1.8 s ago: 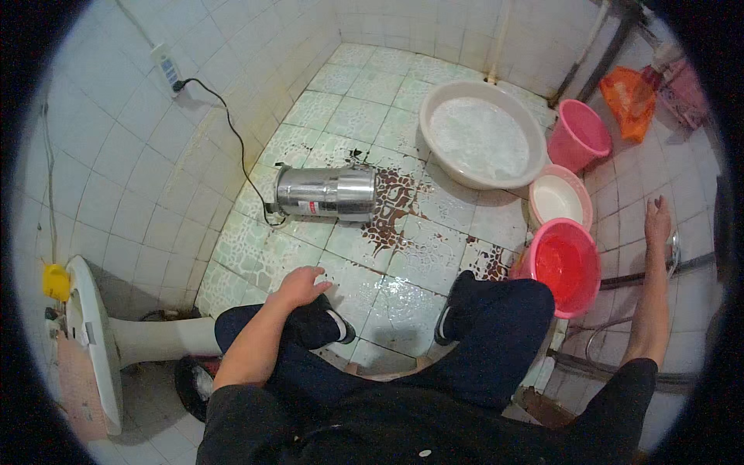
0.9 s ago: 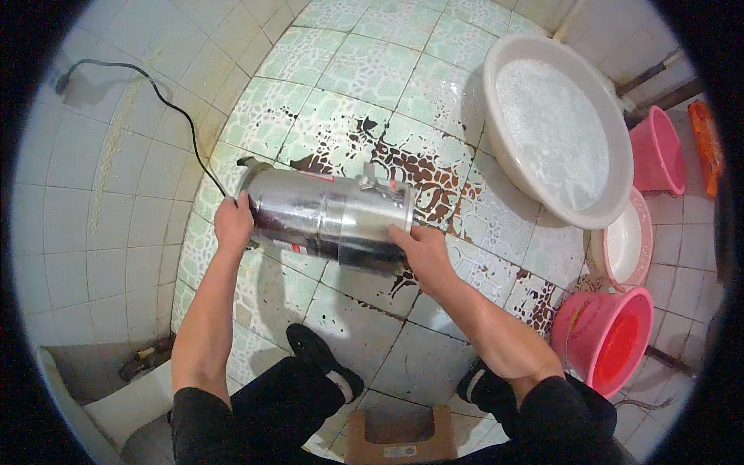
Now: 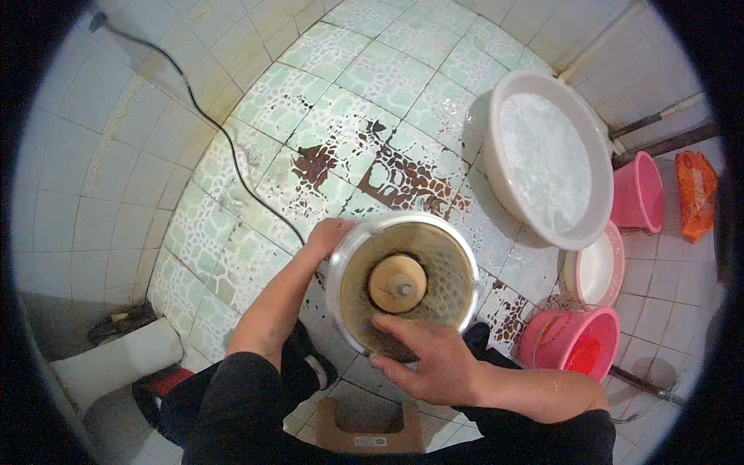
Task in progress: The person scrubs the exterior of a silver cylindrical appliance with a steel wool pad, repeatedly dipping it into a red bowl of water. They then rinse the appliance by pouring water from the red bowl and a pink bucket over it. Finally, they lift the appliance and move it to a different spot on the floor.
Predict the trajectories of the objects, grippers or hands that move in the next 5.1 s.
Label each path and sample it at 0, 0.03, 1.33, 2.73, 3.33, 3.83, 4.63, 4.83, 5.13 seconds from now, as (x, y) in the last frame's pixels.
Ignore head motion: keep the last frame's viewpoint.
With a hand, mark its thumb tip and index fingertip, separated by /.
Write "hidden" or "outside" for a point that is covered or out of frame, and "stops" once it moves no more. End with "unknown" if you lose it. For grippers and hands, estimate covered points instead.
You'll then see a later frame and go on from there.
silver cylindrical appliance: (401, 285) (391, 284) (365, 267) stops
red plastic bowl: (582, 356) (582, 356) (569, 341) (513, 273) (488, 339) (399, 417) (552, 221) (485, 160) (474, 180)
left hand: (352, 226)/(347, 234) (349, 228)/(344, 235) (336, 369)/(329, 355) (420, 229)/(429, 238) (294, 254)/(314, 260) (229, 307)/(258, 302) (279, 308)/(289, 308) (298, 313)/(296, 310) (298, 317)/(298, 312)
right hand: (380, 360)/(379, 316) (375, 364)/(372, 321) (584, 344)/(589, 339) (572, 286)/(576, 287) (578, 325)/(574, 320) (444, 398)/(451, 398) (574, 232)/(573, 223) (526, 180)/(527, 162) (532, 186)/(532, 172)

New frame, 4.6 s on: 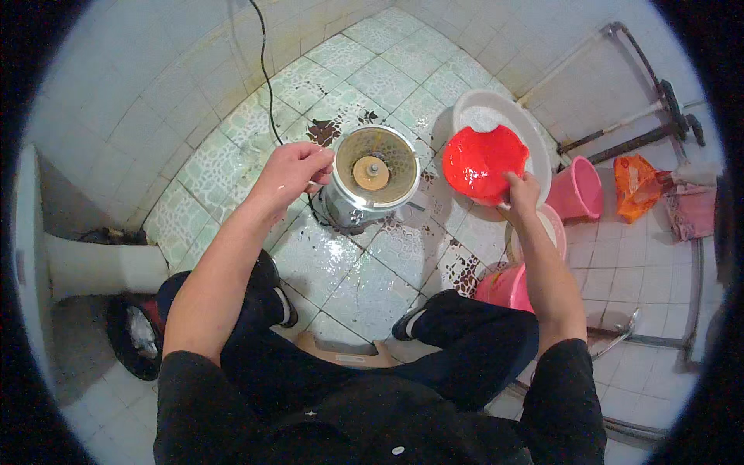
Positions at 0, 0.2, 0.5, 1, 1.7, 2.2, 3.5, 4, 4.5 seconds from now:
red plastic bowl: (485, 164) (443, 124) (437, 130) (488, 190) (569, 250) (533, 306) (531, 271) stops
left hand: (330, 155)/(328, 167) (328, 179)/(322, 186) (330, 179)/(324, 185) (329, 226)/(324, 227) (333, 228)/(325, 226) (312, 245)/(304, 243) (310, 263)/(304, 255) stops
right hand: (502, 174)/(503, 172) (467, 138)/(468, 131) (469, 137)/(470, 132) (498, 186)/(503, 191) (568, 250)/(572, 251) (538, 305)/(545, 307) (401, 203)/(394, 201) (408, 210)/(400, 203) (403, 225)/(387, 213)

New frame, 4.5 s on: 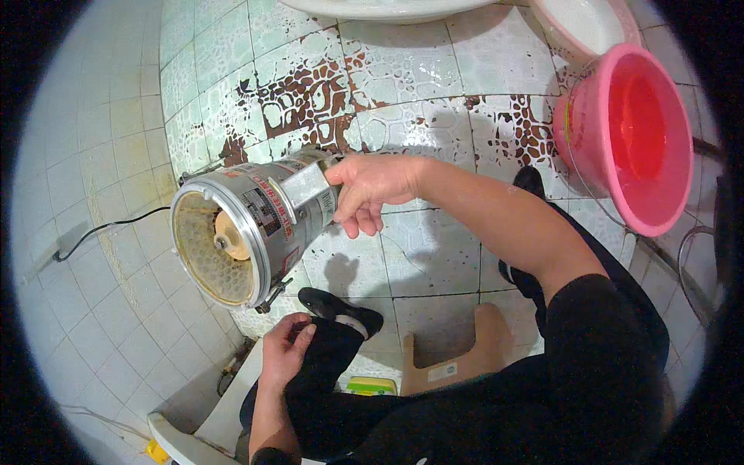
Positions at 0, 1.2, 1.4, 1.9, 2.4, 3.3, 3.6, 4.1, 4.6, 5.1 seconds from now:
left hand: (312, 327)/(307, 319) (321, 332)/(314, 322) (321, 334)/(315, 323) (324, 333)/(317, 321) (327, 335)/(320, 323) (325, 333)/(318, 320) (324, 336)/(318, 325) (329, 338)/(323, 325) (329, 341)/(322, 327) (330, 345)/(322, 329)
right hand: (344, 219)/(323, 208) (349, 166)/(343, 167) (366, 182)/(334, 177) (357, 167)/(342, 170) (346, 206)/(322, 204) (357, 166)/(343, 172) (353, 199)/(321, 197) (322, 210)/(325, 218) (328, 218)/(333, 215) (351, 166)/(348, 165)

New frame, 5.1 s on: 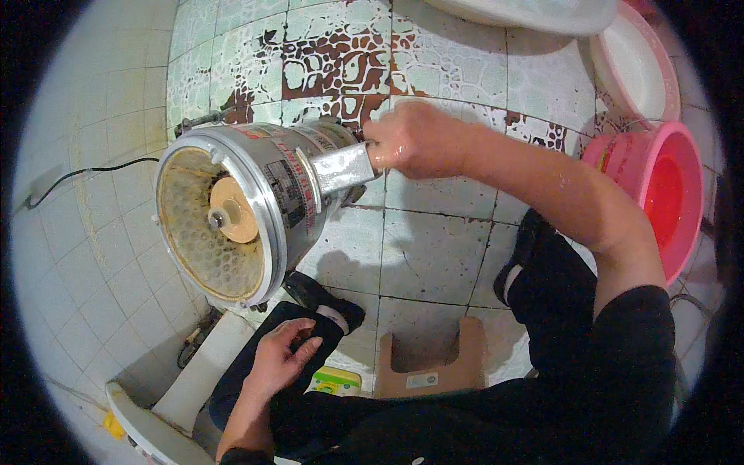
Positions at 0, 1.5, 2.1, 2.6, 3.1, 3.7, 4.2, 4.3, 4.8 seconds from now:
red plastic bowl: (664, 198) (646, 194) (622, 175) (615, 172) (647, 179) hidden (163, 117) (145, 79) (53, 260)
left hand: (319, 343)/(312, 324) (308, 321)/(299, 310) (321, 315)/(311, 306) (319, 315)/(310, 307) (322, 312)/(311, 300) (320, 320)/(306, 300) (293, 325)/(280, 302) stops
right hand: (385, 154)/(383, 153) (676, 167)/(673, 167) (625, 177)/(634, 172) (630, 179)/(636, 175) (666, 208)/(666, 205) unknown

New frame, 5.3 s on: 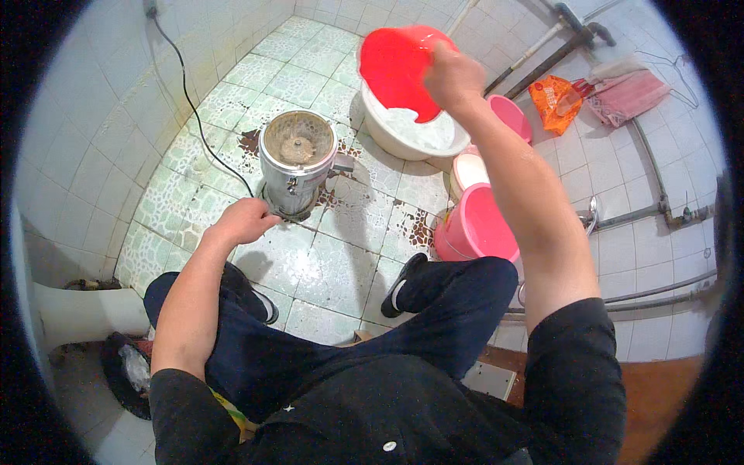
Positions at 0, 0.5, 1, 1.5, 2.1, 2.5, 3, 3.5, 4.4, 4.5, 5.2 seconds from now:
red plastic bowl: (402, 72) (528, 173) (521, 191) (496, 227) (475, 235) (494, 223) (468, 155) (363, 102) (490, 137) (502, 157) (525, 199)
left hand: (275, 220)/(263, 222) (268, 221)/(262, 223) (272, 229)/(262, 225) (275, 237)/(265, 232) (273, 247)/(262, 244) (281, 241)/(271, 236) (315, 158)/(320, 167) (298, 131)/(306, 134) (208, 187)/(198, 192) (214, 189)/(204, 193) (231, 197)/(221, 198)
right hand: (435, 67)/(439, 59) (551, 167)/(558, 181) (548, 191)/(551, 204) (518, 224)/(524, 230) (484, 238)/(485, 240) (511, 237)/(512, 240) (499, 170)/(500, 170) (389, 96)/(400, 103) (492, 136)/(506, 144) (513, 151)/(525, 160) (541, 193)/(550, 204)

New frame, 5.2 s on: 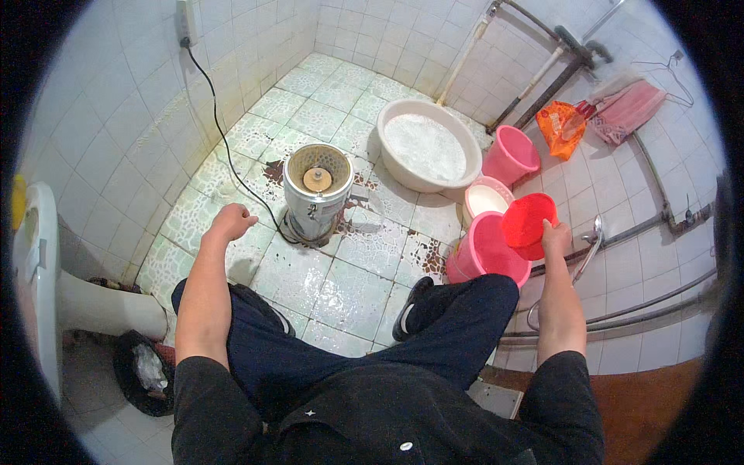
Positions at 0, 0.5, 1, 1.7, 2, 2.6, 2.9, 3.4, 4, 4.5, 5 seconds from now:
red plastic bowl: (528, 226) (522, 238) (518, 250) (514, 257) (512, 259) (504, 257) (502, 250) (488, 227) (468, 212) (428, 197) (408, 213)
left hand: (254, 222)/(244, 221) (255, 223)/(245, 223) (254, 224)/(245, 224) (253, 227)/(242, 227) (250, 229)/(240, 229) (247, 232)/(237, 232) (244, 237)/(235, 236) (251, 239)/(244, 239) (274, 261)/(266, 261) (402, 212)/(397, 227) (391, 217)/(390, 222)
right hand: (542, 218)/(552, 228) (538, 231)/(548, 241) (537, 244)/(547, 254) (533, 253)/(543, 260) (532, 256)/(540, 264) (521, 264)/(530, 268) (521, 258)/(525, 264) (506, 241)/(503, 247) (483, 225)/(482, 231) (452, 211)/(452, 220) (460, 271)/(467, 271)

